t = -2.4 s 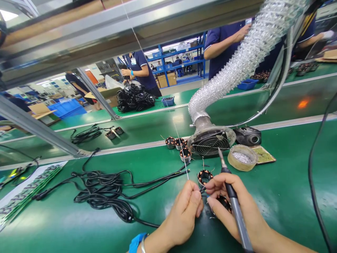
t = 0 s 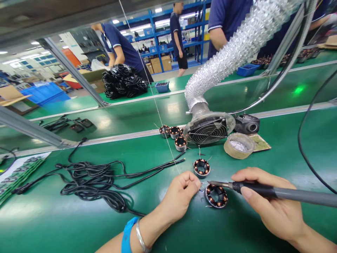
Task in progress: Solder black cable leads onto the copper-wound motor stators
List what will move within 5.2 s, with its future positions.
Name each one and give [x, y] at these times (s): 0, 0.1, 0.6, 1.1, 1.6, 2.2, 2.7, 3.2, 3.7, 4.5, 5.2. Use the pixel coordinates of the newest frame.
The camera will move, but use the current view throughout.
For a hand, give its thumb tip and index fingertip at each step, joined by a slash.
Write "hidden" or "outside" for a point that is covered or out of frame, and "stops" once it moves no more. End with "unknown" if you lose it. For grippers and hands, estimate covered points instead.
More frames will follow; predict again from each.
soldering iron: [266, 191] [265, 190] [261, 197] [260, 221] [259, 215] [255, 227] [261, 227] [259, 226] [263, 223] [264, 211] [260, 196]
black power cable: [113, 199] [114, 199] [115, 197] [116, 196] [115, 196] [116, 195] [117, 195] [117, 195] [118, 194] [116, 196] [116, 196]
right hand: [243, 184]/[236, 182] [242, 184]/[236, 183] [237, 191]/[230, 187] [240, 206]/[228, 202] [239, 202]/[228, 200] [236, 209]/[223, 205] [243, 209]/[231, 206] [241, 209]/[229, 206] [243, 207]/[230, 201] [243, 199]/[234, 196] [237, 188]/[231, 186]

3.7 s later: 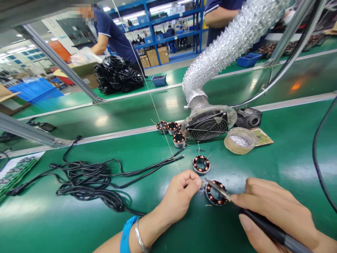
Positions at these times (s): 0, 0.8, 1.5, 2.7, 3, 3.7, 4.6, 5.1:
soldering iron: [269, 228] [270, 214] [265, 197] [266, 192] [262, 188] [240, 203] [231, 204] [235, 200]
thin solder wire: [155, 107] [154, 107] [153, 107] [155, 104] [156, 103] [158, 103] [155, 101] [153, 99]
left hand: [204, 178]/[198, 187] [203, 178]/[199, 187] [202, 178]/[198, 187] [205, 172]/[195, 182] [204, 174]/[193, 184] [205, 183]/[198, 194] [203, 185]/[194, 194] [203, 182]/[192, 192]
right hand: [246, 208]/[233, 203] [246, 199]/[236, 198] [239, 187]/[233, 185] [240, 180]/[234, 175] [235, 176]/[228, 163] [215, 187]/[209, 186] [212, 188]/[205, 183] [213, 193]/[209, 179]

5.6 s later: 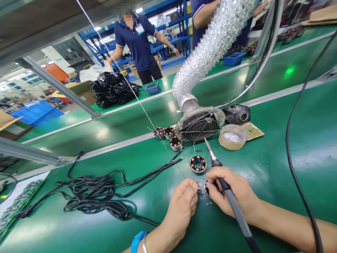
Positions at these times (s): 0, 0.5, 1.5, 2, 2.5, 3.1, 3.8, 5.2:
soldering iron: [229, 193] [232, 196] [266, 202] [268, 215] [271, 212] [272, 212] [271, 213] [233, 210]
thin solder wire: [143, 109] [145, 110] [148, 115] [148, 116] [148, 115] [148, 115] [160, 111] [144, 113]
left hand: [200, 180]/[195, 192] [200, 182]/[198, 194] [200, 181]/[199, 195] [200, 183]/[199, 197] [200, 182]/[199, 196] [199, 183]/[199, 195] [202, 193]/[204, 200] [201, 188]/[200, 203]
right hand: [212, 183]/[207, 178] [212, 182]/[206, 178] [243, 196]/[233, 192] [246, 208]/[233, 201] [248, 205]/[236, 198] [250, 206]/[238, 198] [250, 204]/[239, 201] [217, 199]/[205, 197]

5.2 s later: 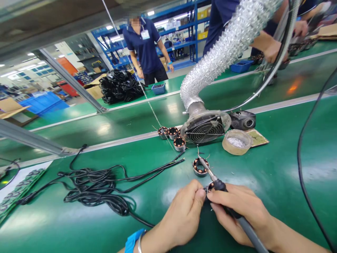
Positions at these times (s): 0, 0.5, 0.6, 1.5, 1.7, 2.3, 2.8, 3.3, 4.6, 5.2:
soldering iron: [236, 212] [242, 211] [244, 206] [273, 222] [284, 218] [281, 225] [282, 243] [287, 228] [277, 193] [230, 201]
black power cable: [116, 203] [115, 202] [115, 203] [118, 202] [119, 203] [120, 202] [121, 202] [121, 201] [119, 204] [120, 197]
left hand: [204, 189]/[201, 204] [212, 191]/[203, 201] [211, 189]/[202, 200] [210, 188]/[200, 200] [209, 189]/[200, 201] [207, 191]/[201, 202] [207, 192]/[202, 205] [207, 191]/[201, 204] [205, 185]/[201, 197] [204, 186]/[199, 192]
right hand: [219, 200]/[209, 197] [223, 198]/[218, 198] [221, 200]/[219, 194] [251, 207]/[237, 192] [259, 209]/[248, 200] [255, 215]/[246, 208] [260, 226]/[246, 218] [263, 215]/[251, 206] [249, 173]/[243, 168] [217, 190]/[209, 191]

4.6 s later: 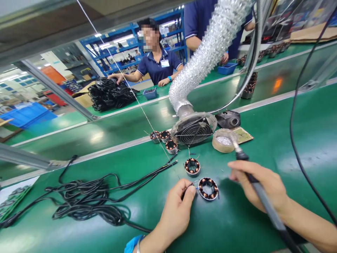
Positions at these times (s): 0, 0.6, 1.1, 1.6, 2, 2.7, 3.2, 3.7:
soldering iron: [257, 186] [217, 198] [219, 195] [219, 193] [214, 192] [214, 193] [213, 184] [220, 191]
copper-wound motor stator: [208, 188] [205, 188] [206, 189] [205, 189] [203, 189] [207, 194] [211, 198] [217, 228]
copper-wound motor stator: [192, 167] [192, 167] [192, 167] [192, 167] [192, 167] [192, 167] [192, 167] [201, 191]
black power cable: [110, 214] [110, 209] [109, 207] [108, 208] [106, 211] [103, 215] [101, 217] [101, 217]
thin solder wire: [144, 112] [145, 114] [134, 117] [145, 116] [148, 117] [144, 116] [134, 83] [134, 83]
left hand: [196, 185]/[193, 197] [195, 186]/[191, 193] [199, 190]/[195, 196] [195, 184]/[193, 191] [196, 189]/[197, 193] [197, 205]/[199, 205] [178, 166]/[180, 166] [183, 176]/[189, 187]
right hand: [233, 170]/[227, 165] [206, 189]/[198, 191] [208, 192]/[199, 186] [207, 191]/[199, 184] [203, 191]/[194, 182] [203, 191]/[198, 190] [209, 195]/[203, 190] [209, 197]/[202, 184]

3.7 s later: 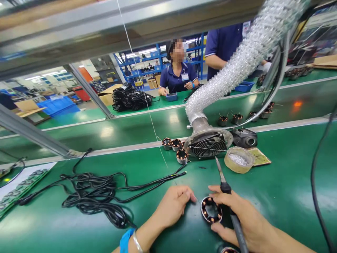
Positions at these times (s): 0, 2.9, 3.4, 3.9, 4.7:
soldering iron: [233, 214] hidden [235, 204] [243, 206] [219, 205]
copper-wound motor stator: [211, 210] hidden [220, 199] [219, 199] [212, 203]
black power cable: [147, 191] [129, 173] [149, 208] [148, 204] [146, 205]
thin solder wire: [149, 112] [136, 131] [179, 106] [179, 106] [141, 119]
left hand: [193, 189]/[197, 203] [116, 190]/[115, 196] [193, 213]/[191, 204] [214, 211]/[208, 211] [194, 183]/[193, 194]

